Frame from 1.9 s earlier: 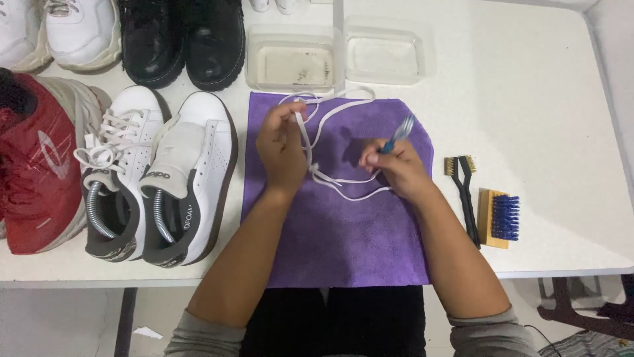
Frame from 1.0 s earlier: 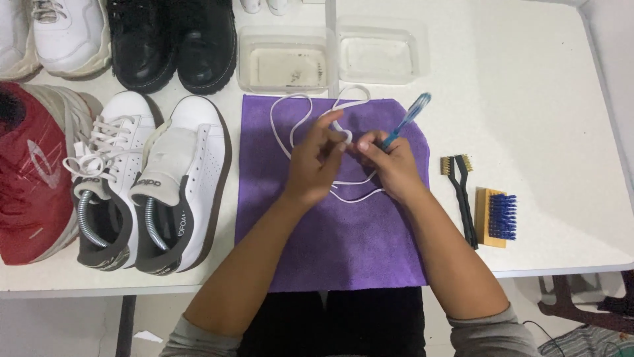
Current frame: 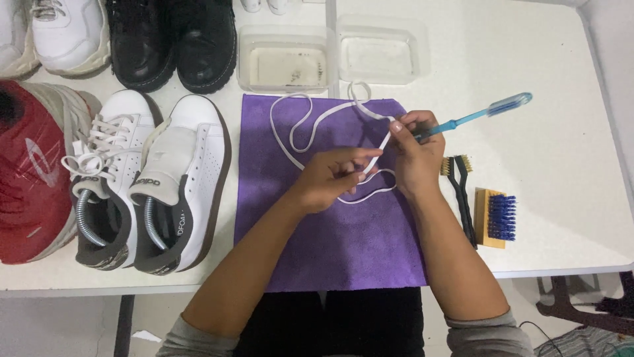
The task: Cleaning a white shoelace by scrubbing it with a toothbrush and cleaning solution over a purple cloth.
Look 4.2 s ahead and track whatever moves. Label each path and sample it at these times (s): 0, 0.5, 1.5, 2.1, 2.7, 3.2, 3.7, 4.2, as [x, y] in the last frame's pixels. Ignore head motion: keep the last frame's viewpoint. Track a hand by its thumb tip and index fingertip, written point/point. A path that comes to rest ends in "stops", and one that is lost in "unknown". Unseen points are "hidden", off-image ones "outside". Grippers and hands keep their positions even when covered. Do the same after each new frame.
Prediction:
blue toothbrush: [460, 121] [451, 124] [381, 128] [384, 126] [382, 128] [365, 140] [372, 137] [373, 136]
white shoelace: [378, 152] [372, 147] [334, 141] [334, 140] [335, 142] [334, 137] [340, 137] [339, 135]
left hand: [360, 176]/[375, 155] [357, 181]/[374, 156] [335, 153]/[344, 119] [337, 157]/[344, 117] [343, 153]/[348, 112] [343, 158]/[346, 113] [348, 156]/[354, 115] [344, 157]/[349, 116]
right hand: [392, 120]/[403, 121] [389, 120]/[401, 121] [385, 127]/[402, 123] [388, 125]/[404, 121] [385, 126]/[399, 125] [366, 137]/[382, 132] [372, 134]/[389, 129] [371, 135]/[386, 129]

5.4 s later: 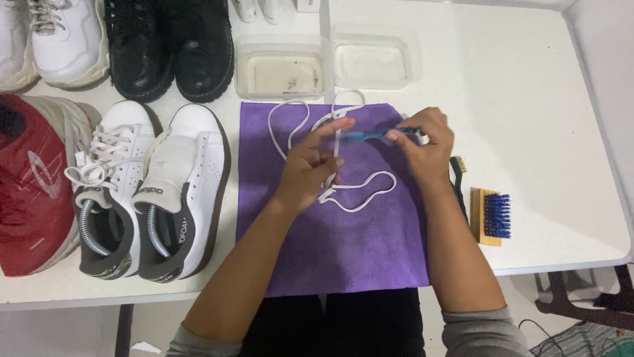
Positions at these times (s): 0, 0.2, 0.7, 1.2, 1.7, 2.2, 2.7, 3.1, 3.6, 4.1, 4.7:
blue toothbrush: [384, 134] [378, 134] [386, 131] [376, 139] [374, 138] [390, 124] [383, 141] [398, 152] [431, 136] [444, 120] [408, 150]
white shoelace: [337, 145] [336, 148] [337, 146] [337, 150] [334, 149] [332, 144] [353, 144] [365, 143] [377, 156] [363, 147] [358, 151]
left hand: [342, 161]/[344, 119] [340, 161]/[345, 119] [340, 161]/[344, 118] [342, 161]/[345, 119] [341, 161]/[345, 119] [337, 159]/[338, 116] [350, 160]/[328, 102] [356, 164]/[355, 174] [367, 186]/[360, 198] [360, 165]/[357, 177] [357, 157]/[362, 157]
right hand: [384, 131]/[397, 128] [378, 132]/[392, 128] [390, 129]/[402, 127] [377, 136]/[391, 131] [374, 135]/[390, 131] [405, 119]/[396, 128] [341, 165]/[346, 159] [350, 146]/[352, 153] [379, 131]/[381, 137] [405, 115]/[388, 131] [362, 153]/[364, 142]

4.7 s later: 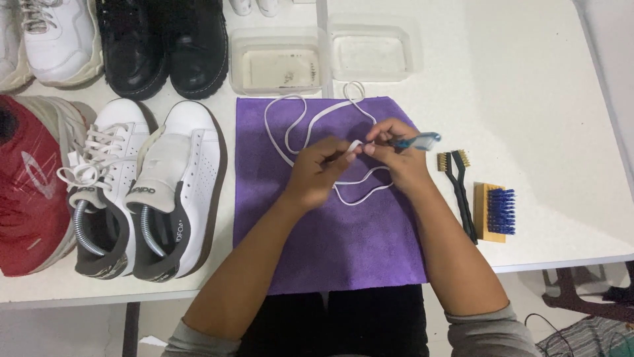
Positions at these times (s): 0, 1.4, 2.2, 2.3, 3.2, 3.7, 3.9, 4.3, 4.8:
blue toothbrush: [406, 144] [446, 138] [499, 136] [499, 135] [475, 135] [473, 135] [465, 135] [438, 140] [431, 145]
white shoelace: [355, 146] [368, 141] [360, 136] [360, 139] [366, 143] [378, 150] [380, 151] [369, 149] [365, 146]
left hand: [353, 152]/[359, 152] [352, 158]/[362, 140] [326, 146]/[337, 140] [325, 147]/[335, 143] [357, 158]/[358, 125] [367, 167]/[376, 163] [369, 179]/[380, 157] [359, 164]/[368, 134] [356, 166]/[372, 146]
right hand: [358, 148]/[361, 136] [389, 117]/[389, 122] [438, 104]/[430, 107] [439, 102]/[430, 107] [405, 114]/[402, 117] [405, 113]/[399, 119] [401, 114]/[396, 119] [377, 125]/[371, 129] [379, 127]/[372, 129]

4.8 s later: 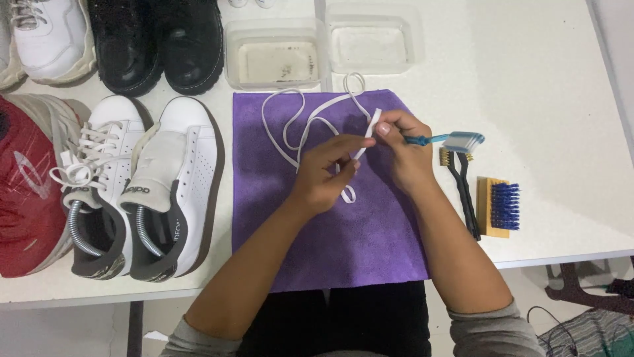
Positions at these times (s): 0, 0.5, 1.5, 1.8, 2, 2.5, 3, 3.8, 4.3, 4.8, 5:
blue toothbrush: [433, 140] [421, 119] [432, 137] [426, 140] [426, 139] [430, 130] [399, 153] [384, 116] [352, 84] [333, 67] [330, 66]
white shoelace: [365, 142] [352, 141] [361, 146] [359, 146] [358, 147] [361, 149] [347, 141] [336, 135] [342, 135] stops
left hand: [356, 162]/[372, 142] [352, 158]/[358, 120] [348, 163]/[363, 130] [351, 164]/[369, 129] [351, 164]/[366, 137] [356, 171]/[375, 131] [346, 161]/[356, 120] [337, 154]/[339, 112] [338, 154]/[344, 118] stops
right hand: [379, 122]/[372, 124] [381, 122]/[375, 113] [366, 124]/[363, 132] [369, 127]/[366, 125] [369, 127]/[364, 125] [377, 124]/[371, 122] [340, 145]/[339, 145] [365, 129]/[367, 110] [373, 99]/[375, 89] [358, 80]/[356, 72] [357, 77]/[355, 70]

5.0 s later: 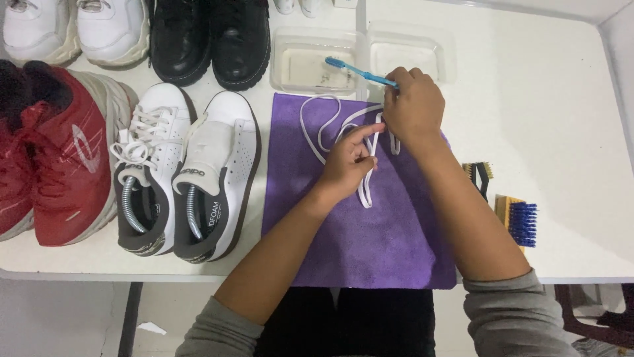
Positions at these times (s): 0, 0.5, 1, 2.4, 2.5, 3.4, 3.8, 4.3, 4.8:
blue toothbrush: [369, 76] [370, 77] [370, 76] [404, 96] [406, 97] [410, 134] [407, 139] stops
right hand: [394, 89]/[392, 82] [396, 87]/[392, 83] [396, 87]/[392, 81] [433, 109]/[428, 103] [436, 109]/[431, 104] [418, 129]/[434, 132] [413, 137]/[432, 134] stops

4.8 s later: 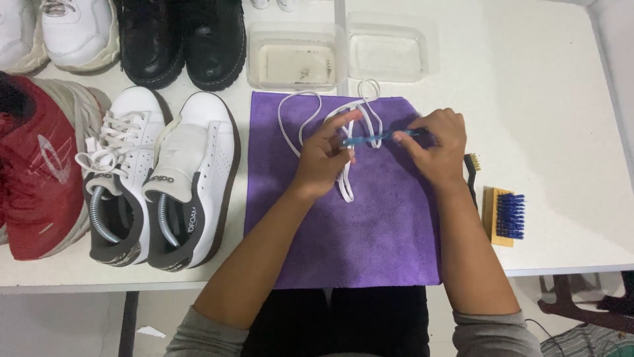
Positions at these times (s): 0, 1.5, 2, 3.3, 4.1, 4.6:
blue toothbrush: [386, 136] [384, 138] [391, 126] [398, 125] [381, 140] [383, 139]
right hand: [389, 134]/[409, 129] [385, 134]/[404, 129] [398, 124]/[414, 121] [404, 122]/[423, 119] [384, 133]/[402, 128] [388, 131]/[407, 127]

